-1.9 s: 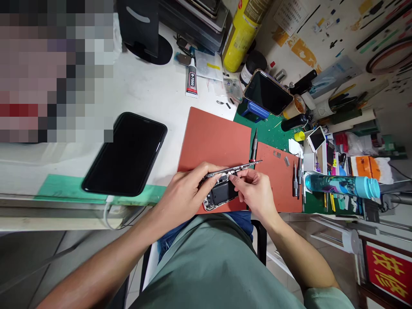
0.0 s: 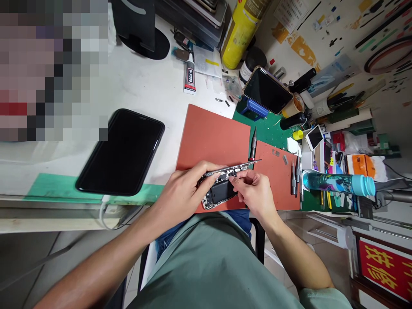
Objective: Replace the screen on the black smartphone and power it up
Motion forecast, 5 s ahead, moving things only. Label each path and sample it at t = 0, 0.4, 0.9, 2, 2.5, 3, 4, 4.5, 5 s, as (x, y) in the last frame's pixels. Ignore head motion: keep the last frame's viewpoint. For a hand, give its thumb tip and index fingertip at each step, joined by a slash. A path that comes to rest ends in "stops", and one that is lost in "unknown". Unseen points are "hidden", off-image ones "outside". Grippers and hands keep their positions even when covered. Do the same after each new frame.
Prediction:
right hand: (229, 175)/(234, 181) (229, 175)/(234, 182) (231, 176)/(236, 179) (228, 181)/(220, 181) (226, 181)/(220, 183) (224, 182)/(220, 184) (226, 182)/(221, 185) (226, 182)/(220, 184) (227, 180)/(221, 179)

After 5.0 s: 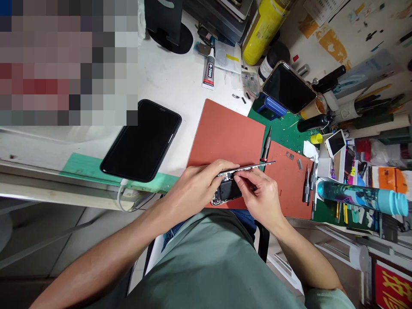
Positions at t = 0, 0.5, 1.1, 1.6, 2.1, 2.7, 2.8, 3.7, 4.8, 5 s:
left hand: (224, 173)/(237, 167) (223, 173)/(237, 167) (221, 176)/(238, 170) (221, 176)/(236, 169) (219, 175)/(236, 168) (216, 175)/(235, 166) stops
right hand: (237, 177)/(231, 177) (235, 178)/(230, 180) (238, 176)/(236, 178) (236, 175)/(235, 180) (236, 176)/(237, 181) (234, 176)/(237, 183) (235, 176)/(237, 183) (238, 197)/(232, 193) (242, 189)/(235, 185) (235, 177)/(238, 185)

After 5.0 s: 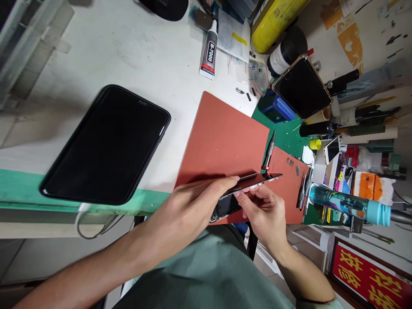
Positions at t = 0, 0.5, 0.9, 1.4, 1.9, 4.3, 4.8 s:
right hand: (237, 191)/(238, 199) (236, 190)/(240, 203) (235, 190)/(238, 200) (233, 190)/(237, 199) (232, 190)/(238, 197) (340, 183)/(322, 189) (387, 95)/(387, 99)

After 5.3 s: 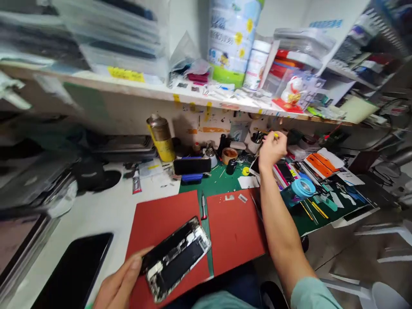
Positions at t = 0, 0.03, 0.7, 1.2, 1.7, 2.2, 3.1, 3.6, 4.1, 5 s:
black smartphone with loose screen: (177, 258) (177, 258) (168, 262) (168, 260) (176, 259) (172, 260) stops
yellow toothbrush: (276, 136) (266, 139) (245, 253) (233, 247) (210, 267) (182, 291) (178, 300) outside outside outside
right hand: (277, 133)/(274, 132) (277, 140)/(274, 138) (252, 273)/(250, 262) (223, 262)/(231, 270) unknown

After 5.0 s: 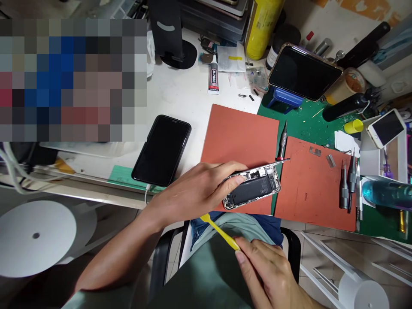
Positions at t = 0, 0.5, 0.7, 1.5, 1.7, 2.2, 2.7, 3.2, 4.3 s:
yellow toothbrush: (224, 235) (235, 228) (238, 224) (238, 228) (240, 225) (243, 219) (237, 228) (243, 229) (241, 220)
right hand: (247, 250)/(236, 233) (253, 248)/(241, 231) (252, 249)/(241, 233) (252, 251)/(243, 234) (254, 249)/(243, 233) (254, 249)/(243, 233) (253, 249)/(243, 234) (258, 260)/(248, 243) (255, 247)/(242, 231)

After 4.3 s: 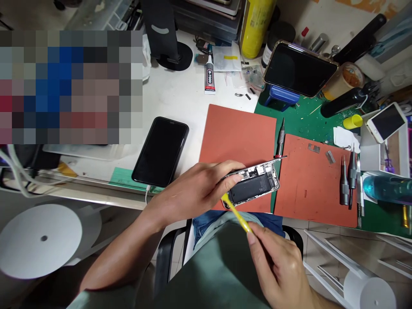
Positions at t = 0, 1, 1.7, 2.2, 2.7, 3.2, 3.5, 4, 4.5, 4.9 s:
black smartphone with loose screen: (250, 184) (258, 183) (251, 184) (256, 186) (254, 189) (248, 186) (253, 193) (242, 254) (256, 264) (262, 262)
yellow toothbrush: (240, 218) (337, 198) (344, 163) (336, 160) (337, 170) stops
left hand: (242, 176)/(246, 171) (237, 202)/(260, 186) (242, 204)/(252, 175) (250, 204)/(258, 175) (245, 203)/(246, 175) (209, 238)/(209, 223) (236, 232)/(243, 214) (193, 255)/(242, 221) (209, 275)/(237, 218) (215, 274)/(243, 221)
right hand: (255, 244)/(242, 229) (346, 223)/(339, 214) (347, 179)/(340, 172) (341, 179)/(341, 168) (267, 207)/(271, 172) (272, 193)/(246, 175) (274, 204)/(249, 182) (262, 258)/(260, 235) (260, 263)/(267, 251) (264, 261)/(270, 253)

